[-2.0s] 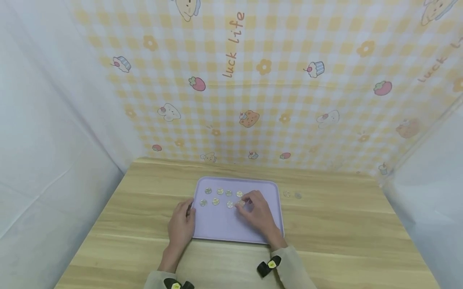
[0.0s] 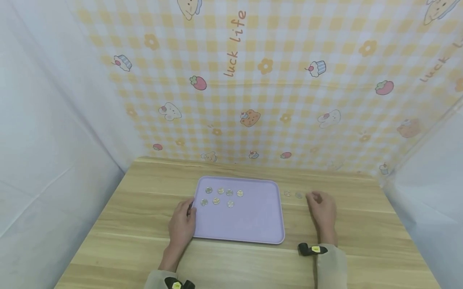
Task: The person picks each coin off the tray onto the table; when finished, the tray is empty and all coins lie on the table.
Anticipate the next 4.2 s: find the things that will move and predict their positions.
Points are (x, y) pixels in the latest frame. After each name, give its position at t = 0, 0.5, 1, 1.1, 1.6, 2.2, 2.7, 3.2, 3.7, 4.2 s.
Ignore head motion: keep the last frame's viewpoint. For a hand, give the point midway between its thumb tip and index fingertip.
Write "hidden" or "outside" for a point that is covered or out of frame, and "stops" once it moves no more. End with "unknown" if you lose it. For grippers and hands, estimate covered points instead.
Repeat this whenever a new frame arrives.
right hand: (309, 194) (308, 196) (309, 195) (310, 195) (313, 192) (317, 190) (316, 189) (305, 189) (292, 190) (280, 191)

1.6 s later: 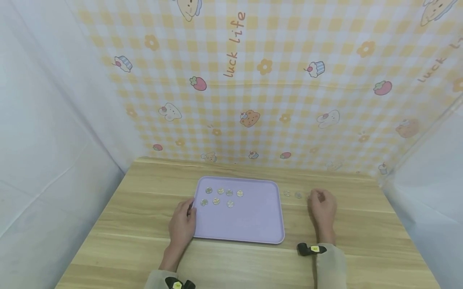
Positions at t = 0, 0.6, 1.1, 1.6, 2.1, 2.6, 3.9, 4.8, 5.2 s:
right hand: (313, 192) (316, 190) (316, 189) (305, 189) (291, 190) (279, 191) (264, 191) (237, 194) (236, 194)

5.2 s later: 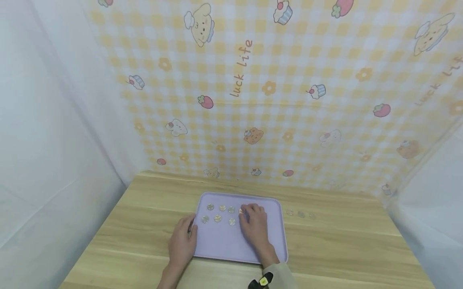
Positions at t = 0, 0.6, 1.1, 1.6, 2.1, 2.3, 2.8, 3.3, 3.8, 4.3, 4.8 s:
right hand: (238, 212) (239, 215) (240, 215) (237, 214) (237, 217) (237, 218) (237, 218) (240, 219) (245, 214) (275, 204) (290, 204)

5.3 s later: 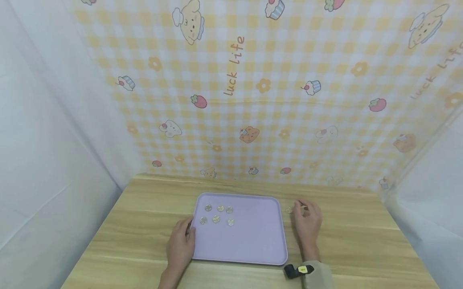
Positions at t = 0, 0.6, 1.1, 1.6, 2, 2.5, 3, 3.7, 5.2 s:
right hand: (297, 203) (316, 208) (328, 213) (324, 214) (322, 215) (322, 215) (322, 213) (323, 210) (291, 208)

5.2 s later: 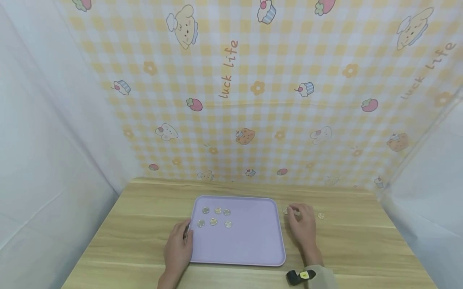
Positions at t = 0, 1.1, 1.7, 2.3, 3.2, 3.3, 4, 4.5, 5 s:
right hand: (288, 209) (267, 212) (257, 213) (222, 221) (225, 225) stops

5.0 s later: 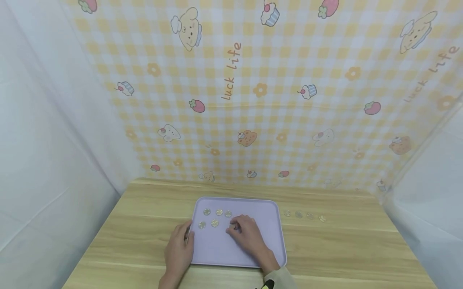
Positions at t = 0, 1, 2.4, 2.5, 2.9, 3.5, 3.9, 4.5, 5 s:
silver coin: (232, 226) (233, 225) (251, 215) (255, 213) (274, 206) hidden hidden hidden hidden
right hand: (226, 229) (226, 228) (245, 217) (249, 214) (269, 206) (303, 205) (315, 208) (328, 212) (337, 218)

